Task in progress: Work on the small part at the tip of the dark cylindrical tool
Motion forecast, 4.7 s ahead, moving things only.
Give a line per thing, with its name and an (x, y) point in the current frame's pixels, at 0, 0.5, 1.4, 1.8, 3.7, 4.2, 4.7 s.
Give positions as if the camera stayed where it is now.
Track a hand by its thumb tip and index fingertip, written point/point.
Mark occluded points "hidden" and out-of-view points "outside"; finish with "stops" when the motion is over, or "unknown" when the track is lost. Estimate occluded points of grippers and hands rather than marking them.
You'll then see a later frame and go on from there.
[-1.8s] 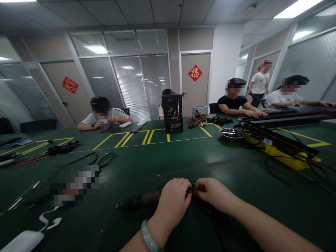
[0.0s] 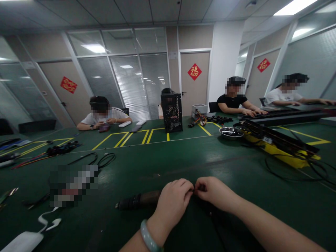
dark cylindrical electric screwdriver: (155, 197) (155, 197) (155, 197) (155, 197) hidden hidden (237, 183)
left hand: (190, 193)/(193, 191) (190, 191)/(192, 191) (189, 194)/(192, 190) (188, 193)/(191, 191) (194, 202)/(200, 194) (196, 206)/(202, 199) (198, 199)/(200, 182)

